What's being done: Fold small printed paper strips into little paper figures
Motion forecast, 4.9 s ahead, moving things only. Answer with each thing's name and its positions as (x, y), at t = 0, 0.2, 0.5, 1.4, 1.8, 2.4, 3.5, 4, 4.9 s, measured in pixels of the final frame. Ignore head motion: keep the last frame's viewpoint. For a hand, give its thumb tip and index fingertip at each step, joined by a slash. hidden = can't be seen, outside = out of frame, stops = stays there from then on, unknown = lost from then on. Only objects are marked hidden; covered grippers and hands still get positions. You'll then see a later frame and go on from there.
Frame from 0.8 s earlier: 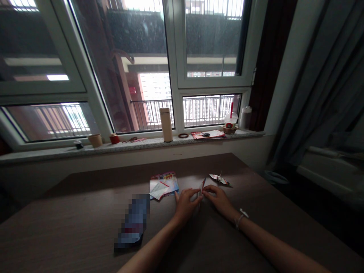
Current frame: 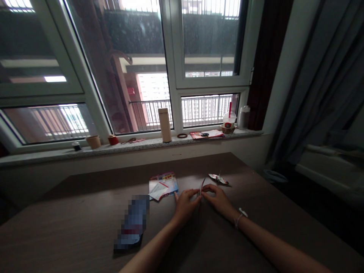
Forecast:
folded printed paper piece: (201, 190) (201, 190) (202, 189) (202, 188) (202, 190) (201, 191) (201, 191) (200, 194) (199, 197)
left hand: (199, 197)/(200, 191) (199, 197)/(200, 191) (198, 196)/(200, 191) (198, 197)/(201, 191) (198, 196)/(201, 190) (200, 198)/(200, 190) (198, 196)/(198, 194) (194, 194)/(195, 192) (191, 196)/(194, 193)
right hand: (202, 192)/(202, 192) (202, 193)/(202, 192) (202, 192)/(202, 191) (202, 193)/(202, 190) (204, 194)/(202, 191) (203, 194)/(203, 190) (203, 193)/(203, 188) (208, 194)/(203, 187) (209, 196)/(203, 195)

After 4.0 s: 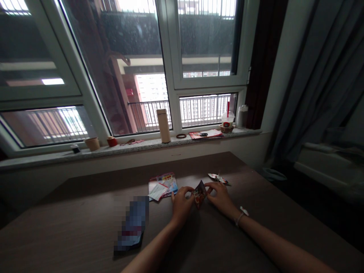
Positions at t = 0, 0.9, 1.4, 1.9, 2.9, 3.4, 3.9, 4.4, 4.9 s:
left hand: (193, 193)/(195, 192) (191, 196)/(194, 193) (199, 198)/(201, 195) (200, 203)/(201, 199) (196, 202)/(192, 195) (193, 199)/(192, 197) (192, 198)/(193, 193) (195, 199)/(196, 194) (195, 200)/(196, 194)
right hand: (208, 193)/(203, 187) (209, 196)/(202, 195) (209, 196)/(202, 196) (208, 200)/(203, 199) (204, 205)/(200, 195) stops

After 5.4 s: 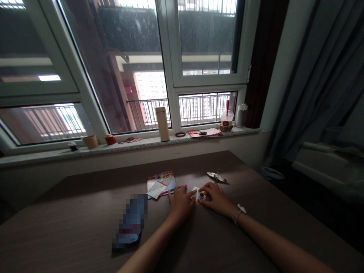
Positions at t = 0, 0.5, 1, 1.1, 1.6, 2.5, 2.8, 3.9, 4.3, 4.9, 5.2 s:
right hand: (200, 202)/(199, 193) (200, 202)/(199, 193) (200, 203)/(198, 190) (200, 202)/(197, 190) (200, 201)/(196, 188) (200, 201)/(206, 195) (201, 201)/(208, 194) (201, 202)/(199, 190) (201, 201)/(194, 190) stops

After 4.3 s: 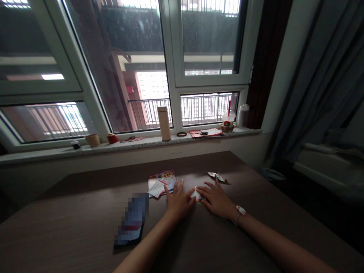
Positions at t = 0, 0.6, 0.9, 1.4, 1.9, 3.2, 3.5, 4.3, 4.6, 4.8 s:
left hand: (195, 197)/(194, 188) (194, 201)/(192, 196) (195, 201)/(192, 200) (191, 196)/(192, 194) (193, 198)/(195, 188) (194, 201)/(193, 200) (193, 199)/(190, 202) (192, 196)/(194, 192) (194, 196)/(195, 187) (195, 196)/(195, 188)

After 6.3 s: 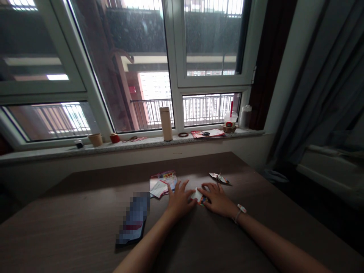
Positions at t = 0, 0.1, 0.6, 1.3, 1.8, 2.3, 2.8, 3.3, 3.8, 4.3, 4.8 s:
left hand: (196, 200)/(195, 192) (196, 199)/(195, 192) (196, 199)/(194, 193) (196, 199)/(194, 193) (196, 200)/(194, 190) (190, 196)/(191, 195) (189, 192)/(189, 192) (188, 190)/(189, 187) (193, 197)/(191, 191) (195, 200)/(195, 193) (198, 206)/(198, 201)
right hand: (204, 203)/(197, 189) (204, 203)/(197, 189) (204, 202)/(200, 190) (205, 202)/(210, 196) (206, 203)/(205, 193) (206, 205)/(203, 190) (206, 197)/(207, 197) (211, 195)/(210, 195) (206, 199)/(203, 197) (206, 199)/(202, 195) (206, 202)/(200, 199)

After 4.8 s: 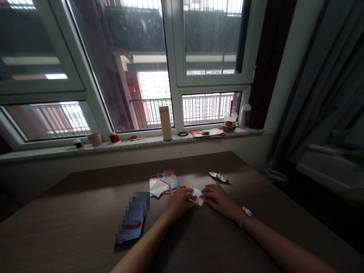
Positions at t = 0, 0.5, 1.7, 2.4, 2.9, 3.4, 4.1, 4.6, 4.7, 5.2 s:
left hand: (198, 205)/(197, 200) (197, 200)/(196, 201) (197, 200)/(194, 191) (197, 198)/(196, 189) (196, 198)/(196, 189) (194, 198)/(193, 194) (193, 200)/(190, 201) (194, 197)/(193, 192) (195, 198)/(194, 191) (196, 198)/(196, 189)
right hand: (205, 201)/(199, 198) (204, 202)/(200, 200) (203, 198)/(207, 197) (203, 198)/(196, 195) (202, 198)/(197, 196) (202, 199)/(197, 196) (202, 198)/(197, 195) (203, 199)/(197, 192) stops

